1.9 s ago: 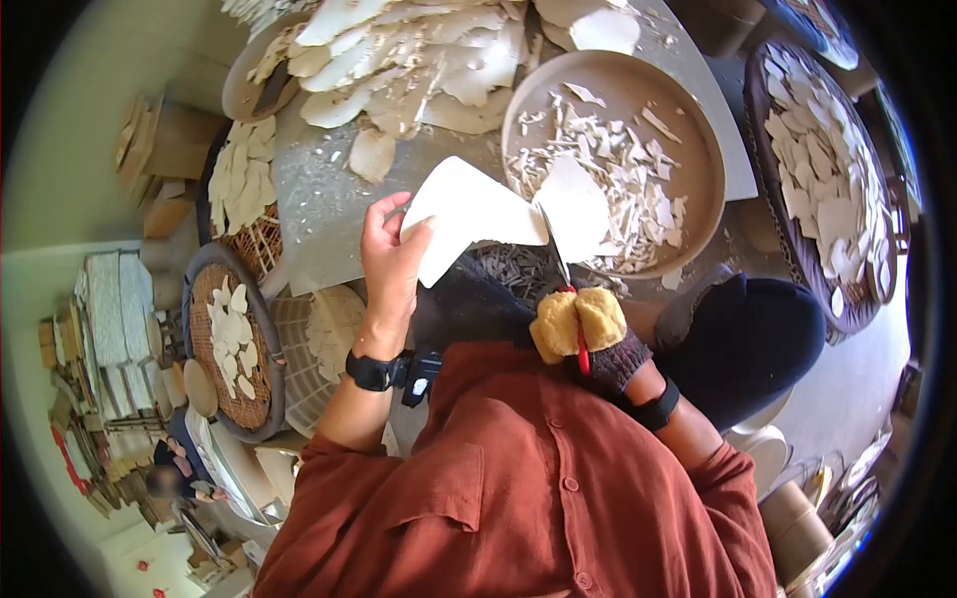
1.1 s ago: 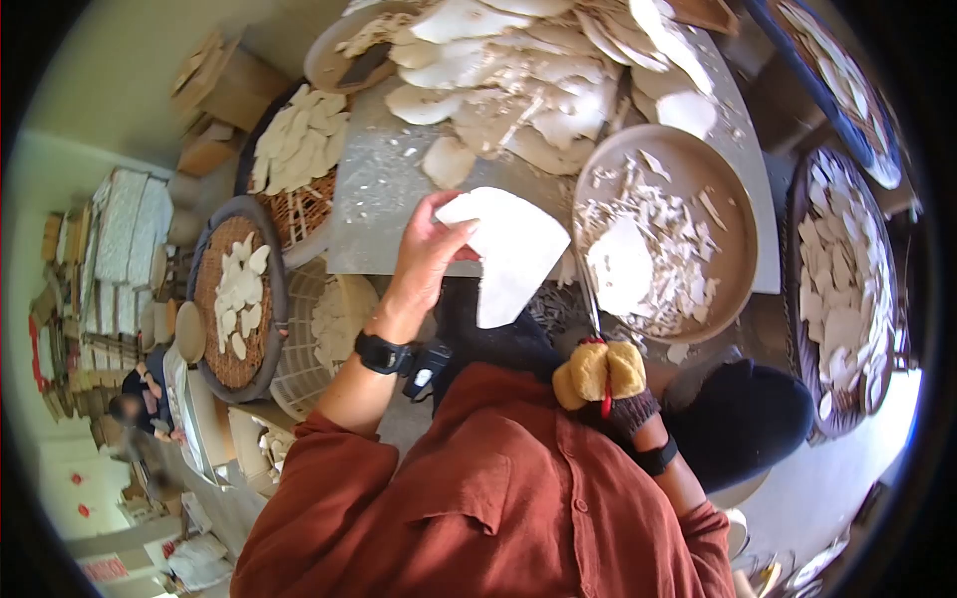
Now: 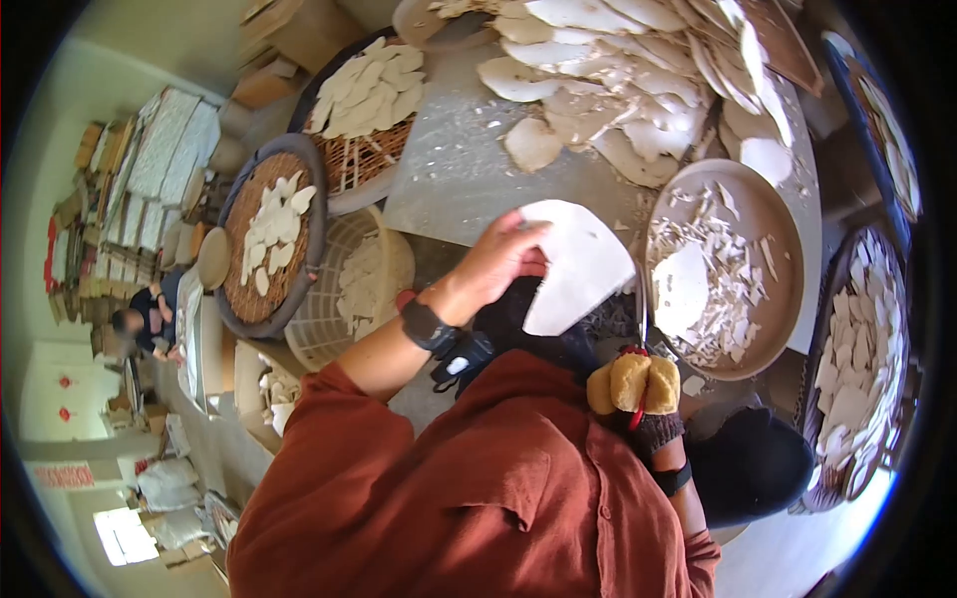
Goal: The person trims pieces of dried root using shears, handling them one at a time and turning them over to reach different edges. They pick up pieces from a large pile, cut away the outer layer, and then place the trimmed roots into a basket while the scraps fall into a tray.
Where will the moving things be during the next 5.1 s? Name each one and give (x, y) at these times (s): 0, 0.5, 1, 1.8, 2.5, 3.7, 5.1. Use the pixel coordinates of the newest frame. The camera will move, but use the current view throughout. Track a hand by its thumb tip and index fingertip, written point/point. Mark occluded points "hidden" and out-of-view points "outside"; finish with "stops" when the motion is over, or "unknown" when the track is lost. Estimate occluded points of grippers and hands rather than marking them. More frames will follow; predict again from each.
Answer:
red shears with yellow padded handles: (641, 351) (639, 354) (636, 353) (618, 375) (680, 362) (647, 354) (641, 347)
fan-shaped white root slice: (579, 260) (570, 269) (567, 280) hidden hidden hidden hidden
medium oval white root slice: (680, 289) (680, 289) (680, 289) (680, 289) (658, 220) (624, 267) (615, 285)
left hand: (548, 225)/(554, 221) (541, 232)/(549, 231) (543, 249)/(552, 245) (592, 205)/(598, 198) (652, 226)/(659, 221) (637, 283)/(621, 230) (621, 284)/(619, 243)
right hand: (656, 363)/(635, 352) (632, 377)/(620, 368) (633, 377)/(618, 362) (606, 408)/(614, 370) (686, 365)/(674, 357) (615, 382)/(625, 361) (620, 364)/(616, 356)

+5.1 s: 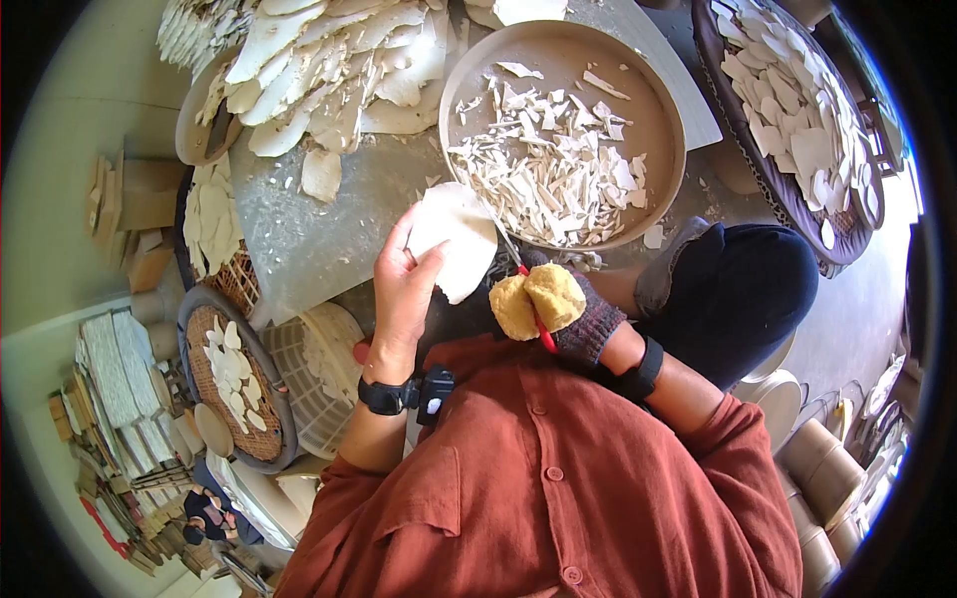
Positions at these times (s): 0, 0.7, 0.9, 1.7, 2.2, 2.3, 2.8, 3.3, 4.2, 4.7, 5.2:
red shears with yellow padded handles: (523, 272) (516, 276) (517, 276) (524, 265) (520, 278) (520, 273) (525, 279) (526, 298) (522, 292) (520, 288) (512, 292)
medium oval white root slice: (453, 239) (445, 258) (449, 261) (424, 234) (441, 229) (450, 230) (466, 246) (864, 181) hidden hidden hidden
left hand: (441, 243)/(420, 206) (438, 264)/(430, 217) (442, 268)/(439, 216) (398, 230)/(379, 203) (438, 220)/(418, 181) (447, 222)/(431, 180) (463, 238)/(457, 188) (846, 163)/(842, 115) (283, 158)/(291, 146) (243, 88)/(251, 88) (278, 202)/(281, 190)
right hand: (513, 303)/(506, 296) (511, 338)/(501, 307) (506, 327)/(500, 300) (518, 307)/(515, 296) (513, 314)/(505, 305) (513, 313)/(504, 301) (524, 320)/(519, 297) (514, 310)/(518, 318) (520, 339)/(512, 315) (520, 330)/(515, 315) (507, 339)/(505, 315)

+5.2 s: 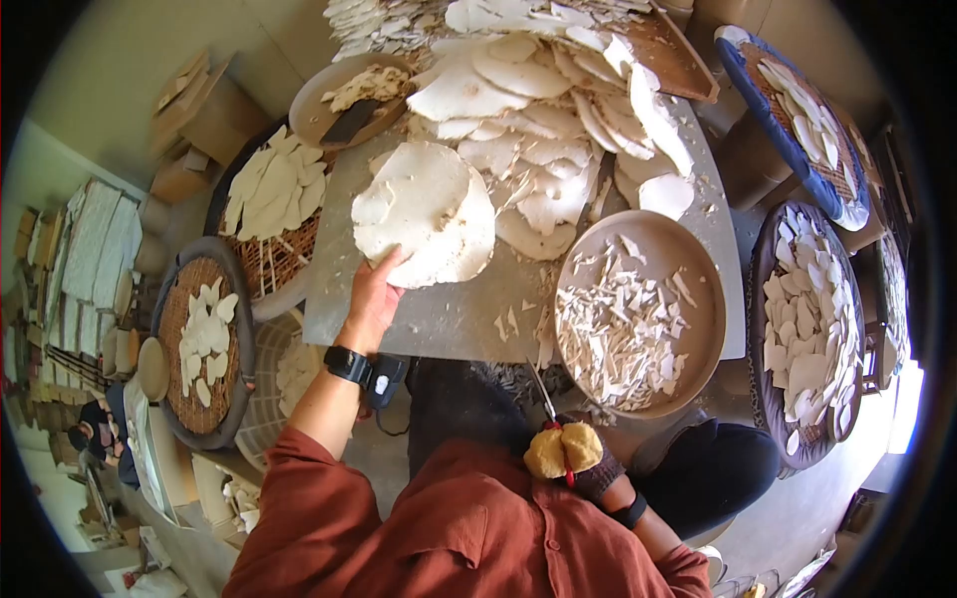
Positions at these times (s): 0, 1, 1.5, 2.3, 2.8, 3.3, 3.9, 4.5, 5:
red shears with yellow padded handles: (555, 425) (550, 435) (558, 407) (557, 402) (556, 408) (551, 408) (548, 407) (541, 416) (526, 423)
small rough root chip: hidden (355, 254) (530, 345) (535, 370) (532, 347) (539, 347) (531, 351) (508, 362) hidden
large broad white root slice: (419, 212) (429, 243) stops
wide cream root slice: (461, 209) (502, 246) stops
rounded cream root slice with brown rim: (449, 244) (459, 288) stops
left hand: (398, 249)/(401, 238) (354, 254)/(357, 257) (520, 354)/(515, 326) (536, 371)/(535, 346) (530, 352)/(522, 328) (531, 352)/(527, 325) (530, 356)/(524, 331) (511, 359)/(509, 353) (316, 326)/(307, 307)
right hand: (537, 459)/(540, 440) (536, 468)/(545, 440) (550, 427)/(538, 421) (540, 429)/(535, 420) (537, 435)/(533, 422) (538, 434)/(529, 426) (536, 433)/(533, 423) (529, 441)/(528, 434) (519, 460)/(520, 440)

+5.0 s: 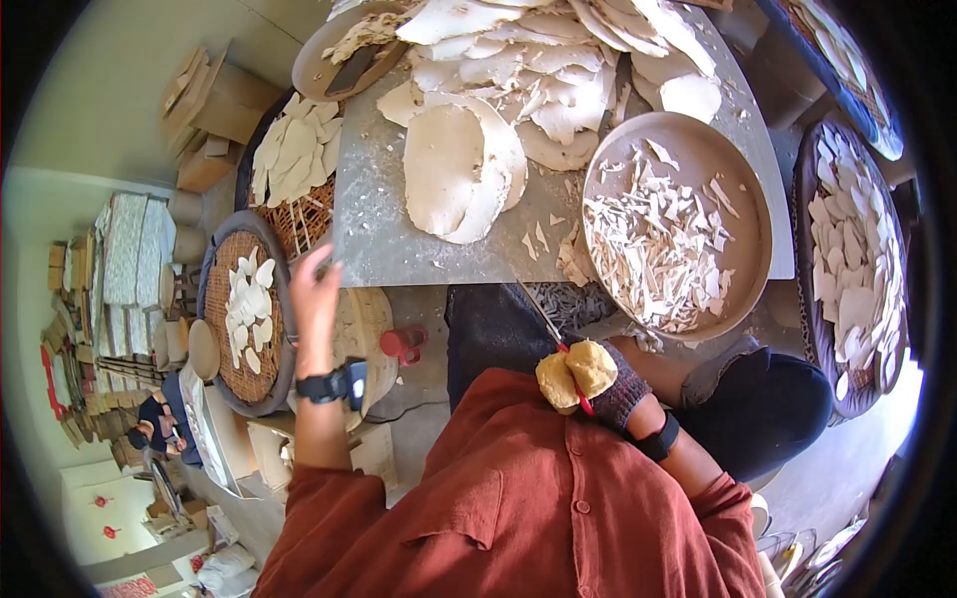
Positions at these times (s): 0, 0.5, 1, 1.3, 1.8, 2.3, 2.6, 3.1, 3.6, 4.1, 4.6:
red shears with yellow padded handles: (562, 348) (565, 356) (586, 343) (615, 325) (614, 330) (615, 345) (631, 347) (636, 342) (655, 331) (636, 331) (638, 334)
large broad white root slice: (444, 169) (444, 161) (369, 177) (528, 253) (544, 289) (541, 280) (562, 286) (574, 302) (618, 247) (580, 248) (584, 282)
left hand: (336, 266)/(326, 249) (470, 163)/(426, 141) (313, 195)/(328, 185) (486, 250)/(480, 214) (531, 271)/(521, 223) (535, 258)/(540, 204) (561, 261)/(571, 208) (581, 280)/(600, 228) (561, 226)/(587, 218) (534, 281)/(525, 233) (543, 311)/(526, 254)
right hand: (556, 389)/(557, 367) (562, 390)/(560, 364) (576, 368)/(574, 347) (593, 348)/(582, 342) (596, 358)/(592, 346) (598, 373)/(594, 365) (614, 376)/(604, 369) (617, 371)/(615, 360) (642, 365)/(640, 342) (617, 358)/(620, 335) (630, 361)/(608, 342)

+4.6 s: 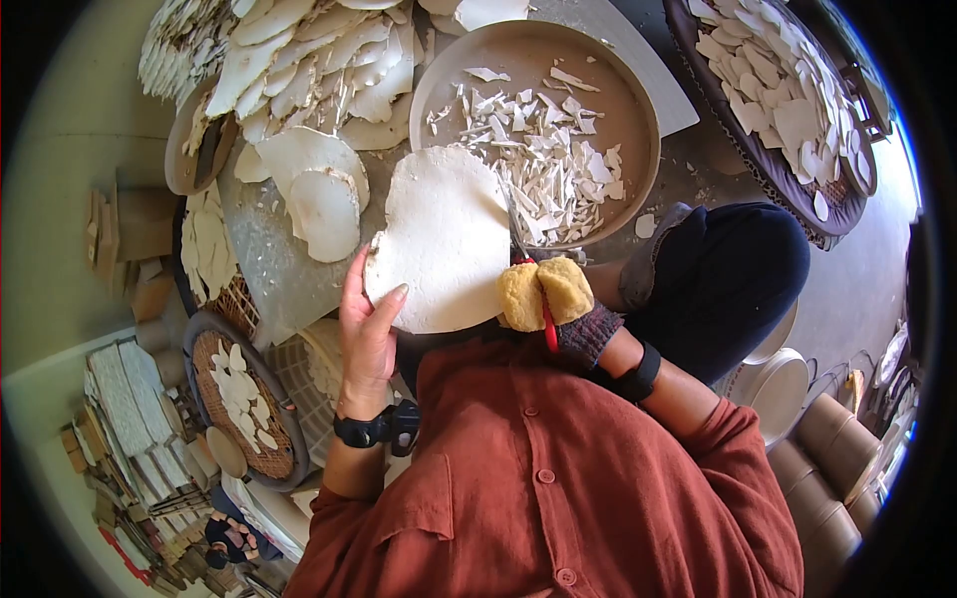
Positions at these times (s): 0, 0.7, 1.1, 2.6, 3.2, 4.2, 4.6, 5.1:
large broad white root slice: (440, 241) (425, 224) (402, 208) (426, 245) (418, 243) (388, 208) (399, 206) (417, 218)
left hand: (403, 290)/(373, 245) (377, 269)/(375, 228) (342, 228)/(352, 235) (375, 272)/(341, 235) (396, 284)/(335, 236) (367, 239)/(314, 217) (377, 232)/(329, 201) (393, 235)/(356, 197)
right hand: (531, 293)/(503, 283) (540, 287)/(521, 291) (536, 319)/(530, 298) (543, 289)/(525, 284) (525, 296)/(513, 296) (512, 303)/(506, 304) (512, 321)/(508, 301) (513, 310)/(502, 296)

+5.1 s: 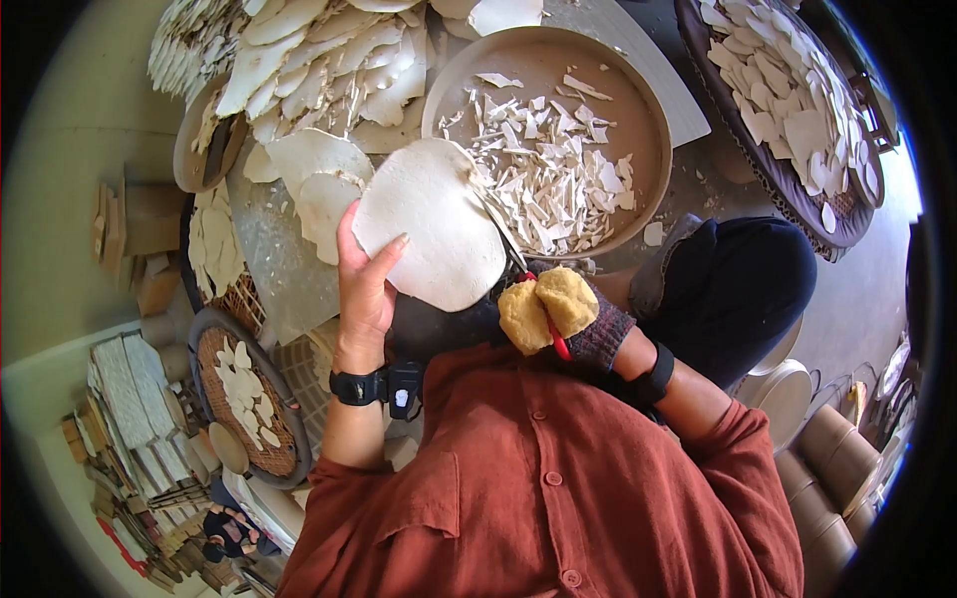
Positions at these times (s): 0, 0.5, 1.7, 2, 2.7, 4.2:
red shears with yellow padded handles: (529, 277) (530, 288) (533, 305) (540, 281) (533, 286) (530, 281)
large broad white root slice: (428, 224) (418, 223) (412, 228) (409, 219) (432, 218) (428, 273)
left hand: (403, 241)/(367, 201) (384, 248)/(370, 201) (387, 254)/(386, 265) (380, 239)/(378, 218) (417, 254)/(363, 210) (401, 276)/(377, 225)
right hand: (522, 319)/(511, 305) (530, 326)/(512, 300) (537, 345)/(520, 321) (558, 313)/(536, 298) (527, 322)/(518, 314) (520, 319)/(510, 313)

